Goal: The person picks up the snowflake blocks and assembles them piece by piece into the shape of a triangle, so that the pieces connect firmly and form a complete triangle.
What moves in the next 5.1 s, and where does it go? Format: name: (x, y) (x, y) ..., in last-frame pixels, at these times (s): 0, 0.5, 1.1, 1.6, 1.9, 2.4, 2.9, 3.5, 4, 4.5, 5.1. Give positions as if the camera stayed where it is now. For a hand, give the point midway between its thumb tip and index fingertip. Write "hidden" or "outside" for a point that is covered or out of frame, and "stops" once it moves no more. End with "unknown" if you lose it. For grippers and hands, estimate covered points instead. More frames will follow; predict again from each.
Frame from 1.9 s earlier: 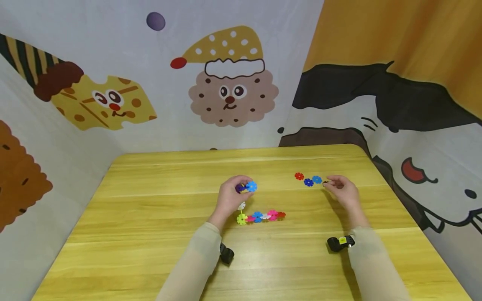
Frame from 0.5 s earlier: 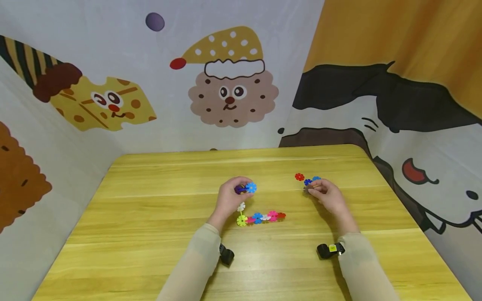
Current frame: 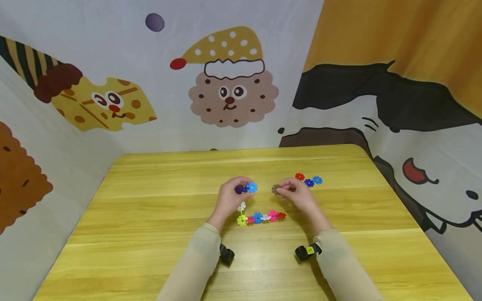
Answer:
brown snowflake block: (276, 189) (263, 187) (261, 186) (262, 187) (262, 187) (261, 187) (258, 186) stops
right hand: (280, 189) (268, 187) (266, 187) (267, 188) (266, 188) (264, 187) (264, 188) (292, 183) (318, 182) (321, 179) (323, 182)

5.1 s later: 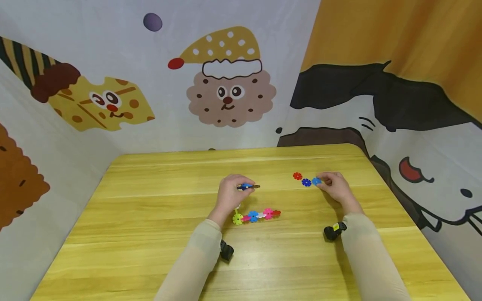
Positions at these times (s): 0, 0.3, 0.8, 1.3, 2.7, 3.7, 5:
light blue snowflake block: (316, 181) (320, 183) (306, 188) (277, 189) (262, 187) (259, 184) (257, 186)
right hand: (320, 181) (323, 183) (311, 186) (280, 188) (265, 184) (264, 182) (304, 172)

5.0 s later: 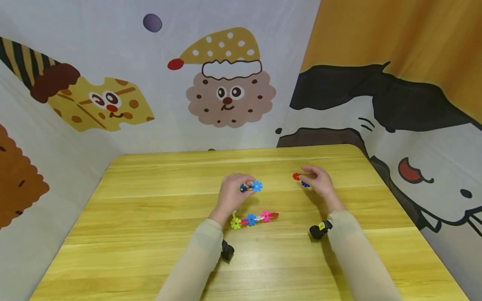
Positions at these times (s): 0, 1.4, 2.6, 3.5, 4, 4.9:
red snowflake block: (297, 176) (297, 177) (268, 186) (267, 186) (264, 185) (263, 185)
right hand: (303, 173) (298, 176) (269, 186) (269, 187) (293, 181) (309, 182)

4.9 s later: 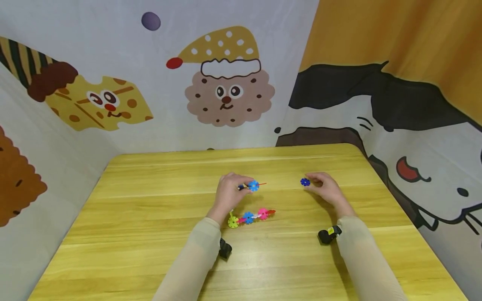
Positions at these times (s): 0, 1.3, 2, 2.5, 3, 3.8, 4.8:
light blue snowflake block: (254, 186) (253, 185) (253, 186) (254, 186) (253, 185) (245, 184) (240, 179)
red snowflake block: (262, 184) (262, 184) (261, 184) (262, 183) (261, 183) (252, 182) (245, 174)
dark blue snowflake block: (305, 181) (299, 186) (274, 182) (269, 182) (268, 180) (259, 179) (251, 169)
left hand: (255, 186) (255, 186) (255, 186) (255, 186) (255, 185) (246, 184) (241, 180)
right hand: (308, 181) (300, 186) (276, 182) (272, 181) (270, 180) (273, 206) (257, 187)

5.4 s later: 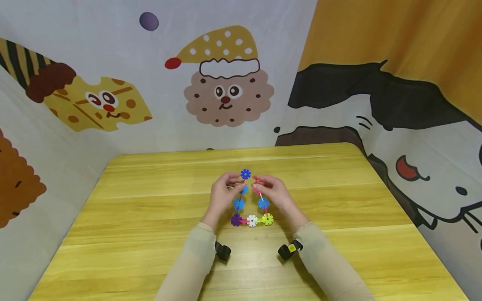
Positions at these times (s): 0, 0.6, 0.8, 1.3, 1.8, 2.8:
right hand: (255, 182) (253, 187) (251, 188) (252, 187) (252, 188) (262, 206)

